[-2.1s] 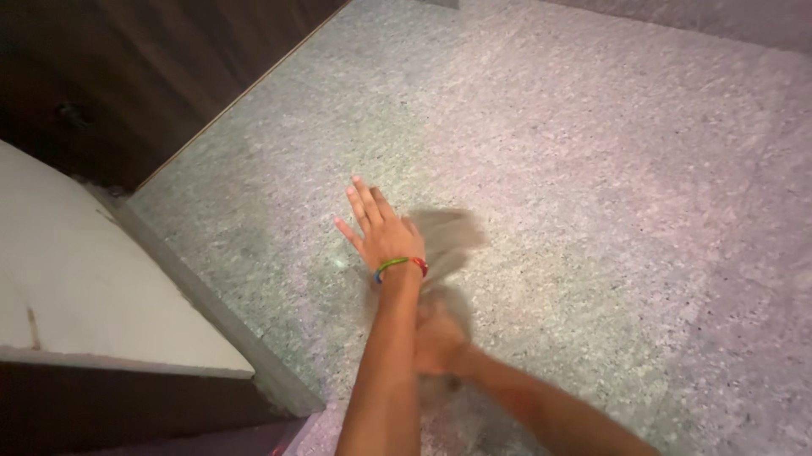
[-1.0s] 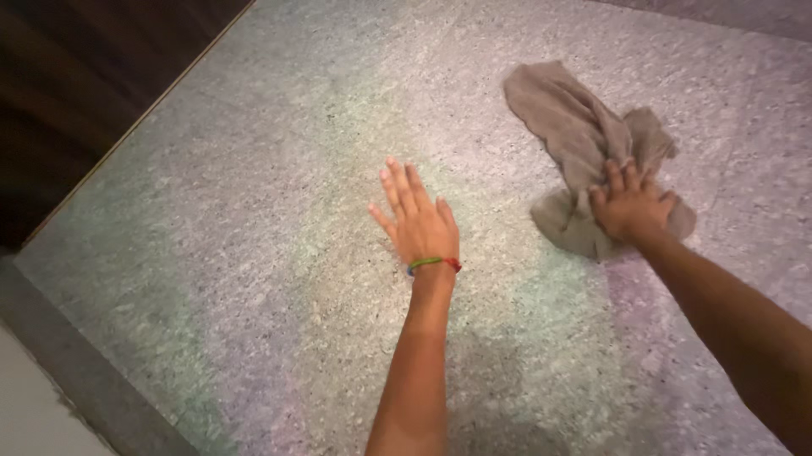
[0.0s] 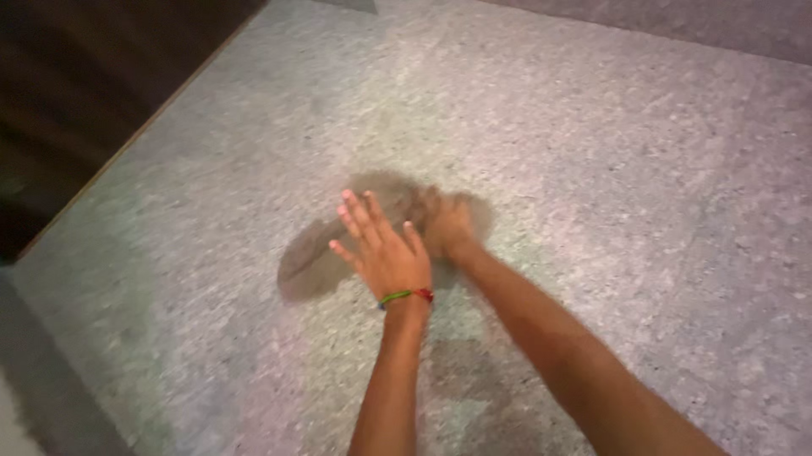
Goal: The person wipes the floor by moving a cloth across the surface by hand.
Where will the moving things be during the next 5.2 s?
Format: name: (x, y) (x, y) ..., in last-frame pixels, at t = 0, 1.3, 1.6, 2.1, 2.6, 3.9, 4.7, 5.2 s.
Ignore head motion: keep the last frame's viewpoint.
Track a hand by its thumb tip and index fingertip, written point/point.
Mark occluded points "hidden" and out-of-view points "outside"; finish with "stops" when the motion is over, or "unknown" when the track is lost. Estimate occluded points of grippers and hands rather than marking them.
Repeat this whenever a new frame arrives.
gray-brown cleaning cloth: (368, 231) (639, 248) (682, 232) (539, 228) (570, 178) (287, 238) (431, 135) (240, 247)
left hand: (407, 223)/(365, 192) (627, 201)/(612, 127) (675, 171)/(663, 93) (520, 140)/(519, 71) (536, 124)/(533, 60) (351, 148)/(333, 110) (207, 210)/(167, 188) (193, 231)/(152, 217)
right hand: (408, 236)/(408, 201) (651, 226)/(647, 248) (805, 160)/outside (520, 248)/(527, 229) (572, 184)/(584, 168) (363, 240)/(365, 215) (449, 165)/(465, 149) (240, 326)/(219, 315)

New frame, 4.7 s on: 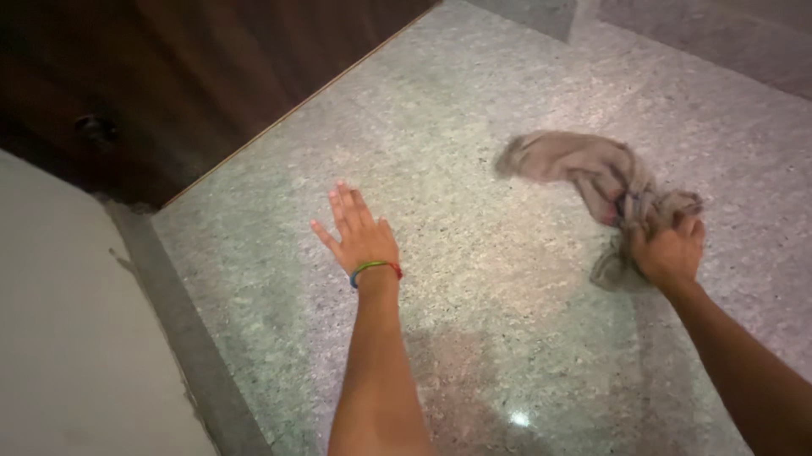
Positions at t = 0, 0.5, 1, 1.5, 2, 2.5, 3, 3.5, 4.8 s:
gray-brown cleaning cloth: (612, 190) (407, 266) (352, 244) (576, 147) (549, 193) (526, 162) (338, 248) (686, 131) (441, 144)
left hand: (383, 219)/(352, 189) (361, 235)/(326, 212) (363, 235)/(332, 211) (415, 206)/(389, 176) (440, 160)/(413, 120) (409, 172)/(379, 136) (384, 188)/(349, 160) (434, 188)/(406, 155) (398, 185)/(367, 152)
right hand: (629, 229)/(647, 214) (393, 349)/(378, 333) (402, 220)/(404, 188) (624, 195)/(632, 179) (596, 143)/(586, 163) (478, 209)/(482, 185) (362, 259)/(360, 219) (657, 148)/(687, 139) (446, 177)/(458, 149)

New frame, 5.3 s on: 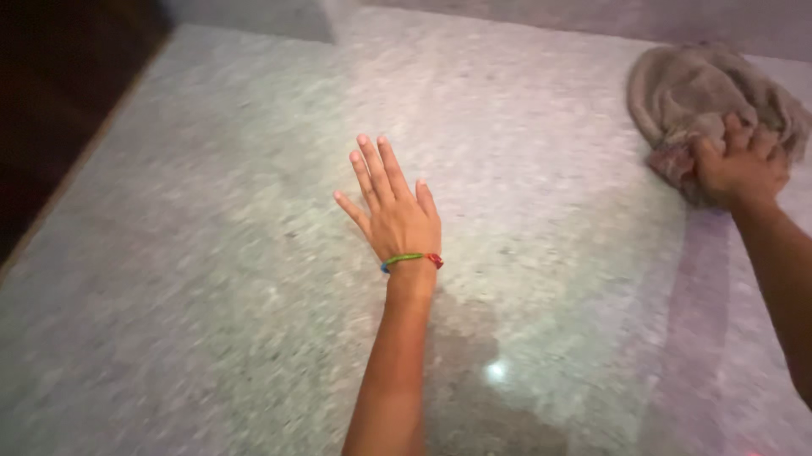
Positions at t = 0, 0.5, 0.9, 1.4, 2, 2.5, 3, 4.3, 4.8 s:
gray-brown cleaning cloth: (713, 114) (580, 222) (568, 278) outside (732, 316) (703, 209) outside (785, 378) outside
left hand: (422, 182)/(380, 139) (651, 185)/(610, 130) (723, 216)/(716, 137) outside outside outside outside outside outside
right hand: (697, 143)/(734, 118) (547, 287)/(562, 238) (616, 335)/(630, 288) outside (638, 389)/(660, 342) (720, 237)/(736, 204) outside outside (715, 367)/(732, 319)

